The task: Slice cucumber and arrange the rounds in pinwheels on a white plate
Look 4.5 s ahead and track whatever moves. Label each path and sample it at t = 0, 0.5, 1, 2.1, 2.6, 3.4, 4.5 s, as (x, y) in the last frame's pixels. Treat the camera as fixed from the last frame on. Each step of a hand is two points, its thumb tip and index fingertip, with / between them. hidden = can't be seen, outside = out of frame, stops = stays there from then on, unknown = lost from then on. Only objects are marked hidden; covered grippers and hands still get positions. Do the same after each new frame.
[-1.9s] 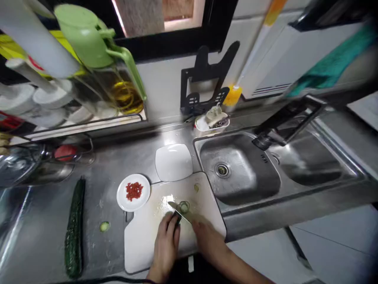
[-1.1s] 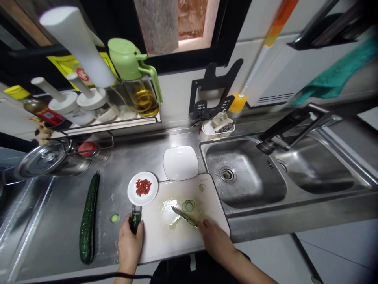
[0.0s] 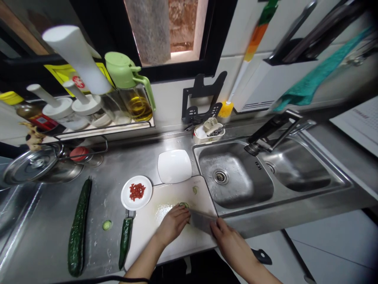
kitchen cleaver: (201, 221) (199, 229) (188, 226) (179, 222) (184, 227) (187, 230) (187, 228)
thin cucumber slice: hidden (173, 212) (169, 211) (168, 212) (168, 212) (168, 212) (149, 213)
left hand: (187, 220)/(192, 214) (172, 207)/(173, 207) (164, 213)/(167, 210) (163, 213)/(165, 216) (163, 213)/(165, 217) (165, 210)/(166, 213) (166, 211)/(167, 212)
right hand: (225, 236)/(210, 226) (223, 248)/(212, 248) (209, 243)/(202, 244) (199, 243)/(188, 236) (207, 249)/(196, 242) (211, 251)/(200, 245) (212, 251)/(200, 242)

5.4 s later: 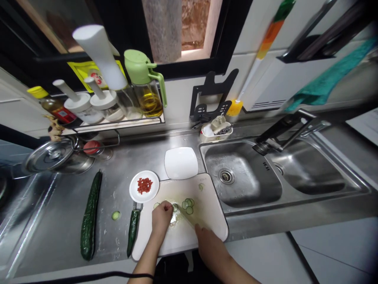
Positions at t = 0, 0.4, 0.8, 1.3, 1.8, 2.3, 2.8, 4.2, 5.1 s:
kitchen cleaver: (187, 218) (186, 217) (189, 219) (194, 226) (195, 225) (196, 228) (196, 226) (185, 216) (194, 225)
thin cucumber slice: (175, 207) (175, 207) (175, 207) (159, 206) (157, 206) (157, 206) (157, 206) (157, 206) hidden
thin cucumber slice: hidden hidden hidden hidden hidden (190, 210) (186, 208) (175, 208) (158, 206)
left hand: (170, 207)/(172, 209) (170, 207)/(172, 209) (171, 207)/(173, 209) (155, 207)/(156, 208) (156, 206)/(157, 205) (184, 211)/(187, 209) (183, 209)/(185, 210) (169, 207)/(172, 208) (154, 207)/(155, 206)
right hand: (207, 238)/(196, 230) (205, 238)/(195, 228) (207, 242)/(197, 233) (215, 249)/(206, 240) (216, 247)/(206, 241) (218, 249)/(207, 240) (219, 249)/(208, 243) (203, 236)/(195, 230) (215, 247)/(206, 240)

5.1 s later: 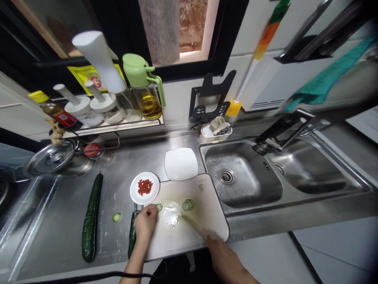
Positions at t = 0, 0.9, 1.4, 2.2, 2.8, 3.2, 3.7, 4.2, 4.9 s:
kitchen cleaver: (194, 226) (195, 225) (196, 226) (190, 217) (189, 216) (193, 221) (194, 222) stops
thin cucumber slice: hidden (186, 206) (186, 207) (178, 206) (178, 206) (178, 206) (158, 207) stops
left hand: (155, 208)/(155, 208) (182, 207)/(186, 202) (182, 209)/(184, 209) (173, 207)/(176, 206) (173, 207)/(176, 206) (173, 207)/(176, 206) (154, 210)/(154, 207) (163, 205)/(164, 202) (185, 207)/(188, 204)
right hand: (216, 248)/(206, 240) (216, 248)/(207, 239) (217, 248)/(207, 240) (210, 238)/(199, 229) (206, 235)/(197, 228) (214, 244)/(204, 234) (215, 244)/(206, 237) stops

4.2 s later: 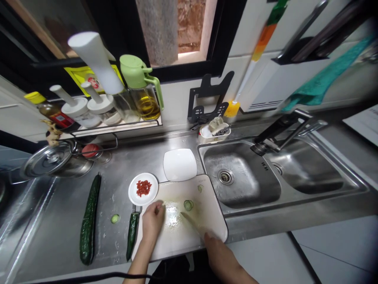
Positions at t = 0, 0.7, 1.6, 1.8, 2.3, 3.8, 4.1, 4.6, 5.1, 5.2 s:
kitchen cleaver: (193, 223) (195, 225) (195, 224) (195, 224) (193, 221) (186, 217) (192, 223) stops
thin cucumber slice: hidden hidden (188, 205) (188, 206) (176, 207) (176, 208) (167, 207) (156, 208) stops
left hand: (162, 206)/(162, 203) (184, 207)/(186, 205) (185, 207)/(187, 206) (185, 208)/(188, 206) (172, 206)/(174, 207) (170, 206)/(173, 209) (164, 207)/(165, 209) (152, 210)/(152, 209) (185, 206)/(188, 203) (186, 207)/(188, 204)
right hand: (217, 248)/(206, 238) (215, 247)/(206, 238) (216, 246)/(206, 238) (216, 246)/(206, 238) (216, 246)/(205, 237) (205, 241)/(196, 230) (214, 246)/(203, 235) stops

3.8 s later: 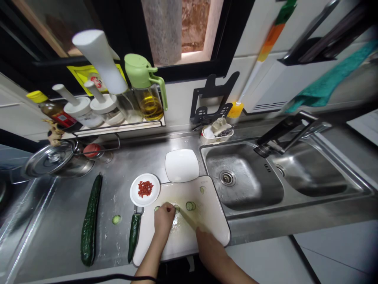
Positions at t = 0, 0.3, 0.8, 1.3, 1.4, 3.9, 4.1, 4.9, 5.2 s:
kitchen cleaver: (188, 219) (194, 225) (194, 225) (196, 226) (196, 227) (190, 219) (193, 223) stops
thin cucumber slice: (177, 209) (169, 208) (158, 210) (157, 210) (157, 210) (157, 210) (157, 210) hidden hidden
thin cucumber slice: hidden hidden hidden (189, 206) (190, 206) (179, 209) (178, 209) (158, 210) (158, 210)
left hand: (172, 208)/(174, 210) (166, 209)/(167, 211) (153, 211)/(154, 210) (187, 208)/(190, 205) (187, 209)/(190, 205) (174, 208)/(176, 209) (173, 209)/(176, 208) (154, 211)/(153, 208) (179, 205)/(179, 201)
right hand: (208, 244)/(198, 232) (216, 249)/(205, 238) (217, 249)/(207, 239) (218, 250)/(208, 239) (218, 249)/(207, 238) (209, 242)/(200, 230) (213, 244)/(203, 233) (215, 246)/(205, 235) (216, 247)/(205, 235)

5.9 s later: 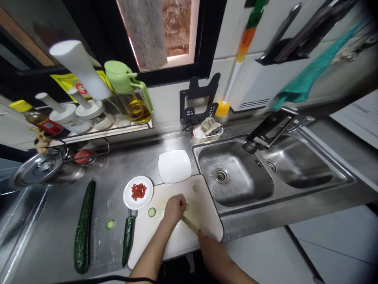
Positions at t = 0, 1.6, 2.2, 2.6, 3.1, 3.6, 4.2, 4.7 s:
kitchen cleaver: (190, 225) (181, 216) (187, 223) (188, 223) (187, 223) (189, 224) (188, 223) (186, 216)
thin cucumber slice: (184, 207) (172, 208) (163, 208) (152, 211) stops
thin cucumber slice: (187, 207) (187, 207) (187, 207) (187, 207) (187, 207) (183, 205) (179, 205) (172, 208)
left hand: (183, 206)/(185, 206) (167, 209)/(170, 208) (160, 210)/(161, 208) (147, 213)/(148, 212) (168, 206)/(168, 202) (179, 206)/(181, 205) (175, 205)/(177, 206) (168, 207)/(170, 210)
right hand: (209, 243)/(200, 235) (197, 233)/(188, 225) (209, 244)/(199, 232) (209, 244)/(199, 231) (208, 244)/(198, 233) (209, 245)/(200, 234) (211, 244)/(201, 234) (208, 240)/(197, 228)

